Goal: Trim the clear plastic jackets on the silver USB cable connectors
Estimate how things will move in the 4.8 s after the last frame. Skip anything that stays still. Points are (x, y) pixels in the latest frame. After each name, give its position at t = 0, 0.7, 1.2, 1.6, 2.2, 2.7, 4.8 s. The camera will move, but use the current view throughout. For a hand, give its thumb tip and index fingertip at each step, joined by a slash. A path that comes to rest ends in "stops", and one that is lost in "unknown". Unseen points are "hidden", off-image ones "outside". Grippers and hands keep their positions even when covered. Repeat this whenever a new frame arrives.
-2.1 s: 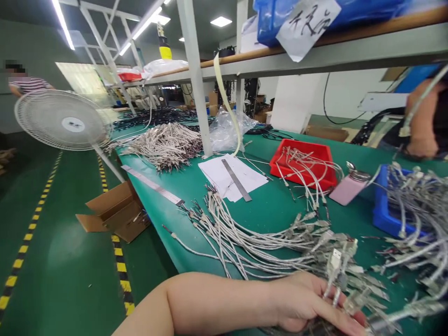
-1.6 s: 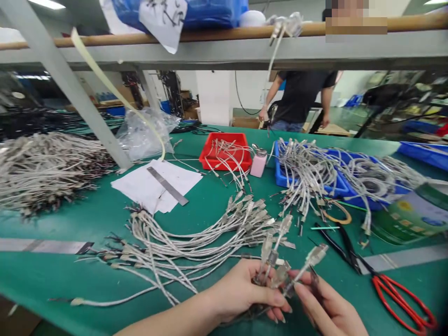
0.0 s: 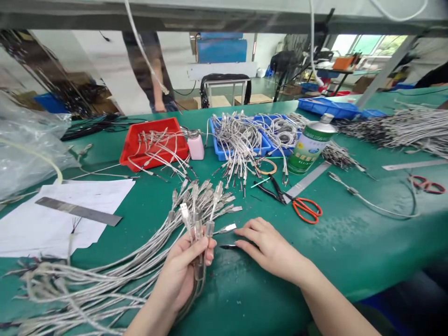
bunch of silver USB cables: (199, 238) (197, 248) (198, 238) (197, 246) (199, 241) (200, 245) (217, 249)
black-handled flush cutters: (272, 190) (272, 190) (272, 190) (272, 190) (280, 175) (227, 228) (243, 230)
thin metal trimming blade: (228, 246) (272, 211) stops
left hand: (210, 236)/(209, 232) (211, 244)/(209, 231) (211, 246)/(211, 232) (209, 245)/(208, 231) (213, 239)/(209, 229) (215, 241)/(213, 233) (228, 263)/(228, 253)

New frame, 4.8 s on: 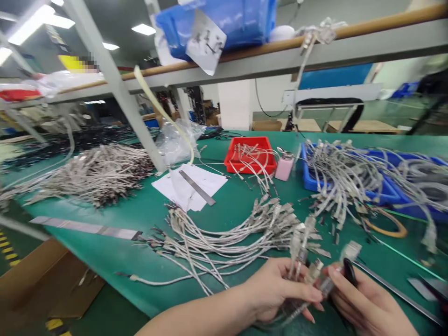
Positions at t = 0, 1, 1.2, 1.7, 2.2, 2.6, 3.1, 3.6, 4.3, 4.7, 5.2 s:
bunch of silver USB cables: (302, 275) (296, 270) (301, 271) (304, 272) (300, 268) (305, 269) (306, 272) (306, 272) (306, 273) (299, 269) (294, 258)
black-handled flush cutters: (348, 278) (333, 269) (341, 263) (355, 261) (342, 264) (347, 258) (351, 256) (351, 266) (351, 266) (330, 270) (354, 254)
left hand: (327, 300)/(318, 290) (321, 282)/(311, 276) (324, 286)/(316, 282) (329, 296)/(314, 288) (324, 290)/(309, 284) (323, 290)/(317, 294) (328, 300)/(321, 294) (326, 297)/(318, 289) (326, 295)/(321, 294) (322, 289)/(313, 287) (306, 265)/(311, 261)
right hand: (327, 272)/(325, 278) (324, 275)/(315, 279) (332, 266)/(321, 275) (334, 263)/(328, 274) (328, 270)/(322, 287) (333, 261)/(323, 270) (337, 262)/(337, 270) (333, 264)/(327, 268) (334, 264)/(334, 275) (329, 278)/(318, 279) (341, 262)/(339, 259)

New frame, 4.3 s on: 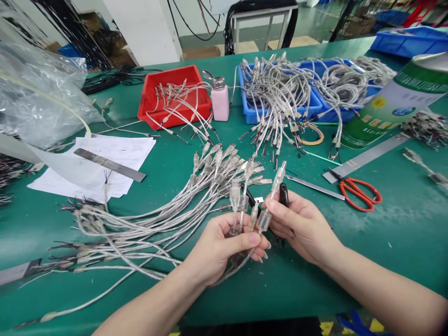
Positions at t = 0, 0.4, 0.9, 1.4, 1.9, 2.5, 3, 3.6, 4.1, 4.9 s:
bunch of silver USB cables: (245, 221) (238, 221) (233, 211) (233, 211) (230, 216) (245, 218) (230, 215) (231, 213) (231, 214) (232, 217)
black-handled flush cutters: (281, 203) (261, 216) (286, 178) (298, 194) stops
thin metal trimming blade: (316, 188) (316, 188) (316, 188) (314, 174) (312, 156) (285, 186) (260, 213) (254, 218) (254, 216) (254, 214)
left hand: (263, 236)/(259, 235) (260, 230)/(253, 230) (245, 213)/(251, 204) (246, 215)/(245, 209) (248, 220)/(244, 210) (262, 235)/(260, 221) (245, 217)/(244, 209) stops
right hand: (269, 200)/(271, 209) (264, 217)/(256, 220) (278, 188)/(277, 185) (299, 178)/(301, 178) (308, 165)/(307, 156) (269, 205)/(261, 210) (269, 220)/(255, 205) (261, 223)/(251, 214) (261, 223)/(254, 213) (262, 221)/(259, 217)

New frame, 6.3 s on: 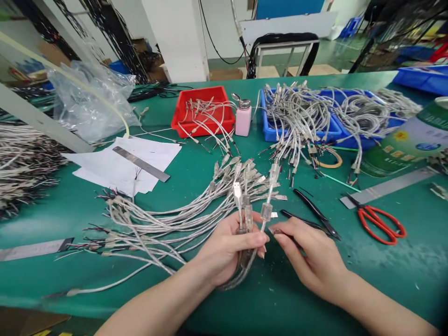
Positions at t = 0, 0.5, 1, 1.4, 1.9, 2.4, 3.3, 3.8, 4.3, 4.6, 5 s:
bunch of silver USB cables: (249, 224) (251, 225) (252, 223) (253, 223) (254, 223) (253, 222) (256, 221) (257, 225) (254, 227) (258, 231) (256, 231)
thin metal trimming blade: (274, 232) (274, 227) (275, 226) (274, 226) (273, 223) (273, 226) (308, 188) (335, 202) stops
single silver USB cable: hidden hidden hidden hidden hidden hidden hidden (284, 227) (288, 258) (290, 254) (290, 254)
left hand: (269, 236)/(262, 221) (269, 240)/(264, 223) (271, 239)/(263, 222) (269, 236)/(263, 220) (270, 235)/(265, 219) (270, 236)/(266, 218) (268, 231)/(266, 226) (281, 244)/(275, 230) (273, 237)/(268, 227) (280, 244)/(271, 238) (278, 247)/(275, 235)
right hand: (280, 239)/(272, 236) (280, 236)/(271, 231) (279, 233)/(275, 233) (279, 234)/(273, 233) (279, 228)/(276, 230) (281, 231)/(275, 232) (308, 192)/(310, 189) (295, 220)/(278, 204) (291, 235)/(296, 250) (293, 218)/(283, 218) (310, 192)/(294, 197)

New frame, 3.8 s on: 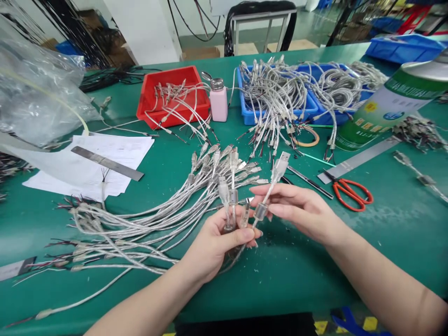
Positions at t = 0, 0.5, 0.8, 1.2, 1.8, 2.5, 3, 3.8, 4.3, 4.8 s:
black-handled flush cutters: (286, 181) (286, 181) (286, 181) (292, 181) (298, 181) (262, 207) (277, 196) (255, 213) (259, 200) (278, 198)
single silver USB cable: (260, 213) (268, 241) (270, 237) stops
left hand: (258, 231)/(253, 217) (250, 225)/(247, 215) (258, 231)/(249, 226) (255, 234)/(254, 222) (244, 224)/(246, 211) (257, 232)/(255, 225) (259, 231)/(259, 230) (254, 226)/(251, 218) (253, 225)/(248, 217) (256, 230)/(255, 221)
right hand: (271, 205)/(254, 191) (269, 219)/(276, 232) (269, 203)/(262, 203) (285, 174)/(271, 181) (294, 171)/(290, 164) (262, 217)/(257, 224) (268, 198)/(257, 203) (255, 225)/(244, 216) (257, 207)/(259, 219) (264, 201)/(265, 205)

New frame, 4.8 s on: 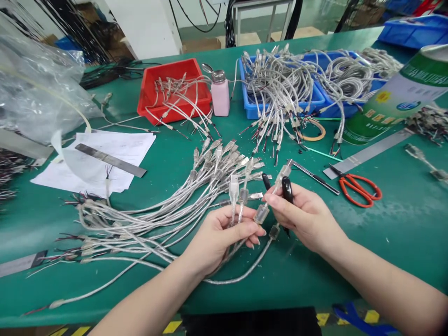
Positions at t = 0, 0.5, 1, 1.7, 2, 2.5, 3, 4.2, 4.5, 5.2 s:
bunch of silver USB cables: (243, 213) (236, 213) (239, 213) (245, 215) (249, 217) (251, 219) (241, 212) (233, 210) stops
black-handled flush cutters: (283, 194) (259, 213) (261, 215) (282, 196) (283, 198) (283, 198) (277, 177) (285, 189) stops
thin metal trimming blade: (316, 178) (316, 178) (316, 178) (316, 178) (316, 178) (316, 178) (316, 178) (265, 209) (263, 215) (261, 213)
left hand: (260, 227)/(259, 217) (260, 228)/(255, 217) (262, 229)/(254, 218) (266, 231)/(260, 220) (268, 237)/(262, 223) (270, 241)/(267, 227) (257, 221)/(253, 208) (242, 214)/(241, 211) (244, 217)/(245, 211) (247, 216)/(249, 210)
right hand: (268, 197)/(269, 201) (260, 224)/(247, 209) (258, 228)/(248, 217) (270, 197)/(272, 203) (269, 197)/(275, 203) (268, 198)/(275, 205) (276, 175)/(276, 179) (265, 219)/(256, 212) (262, 223)/(255, 215) (261, 221)/(257, 214)

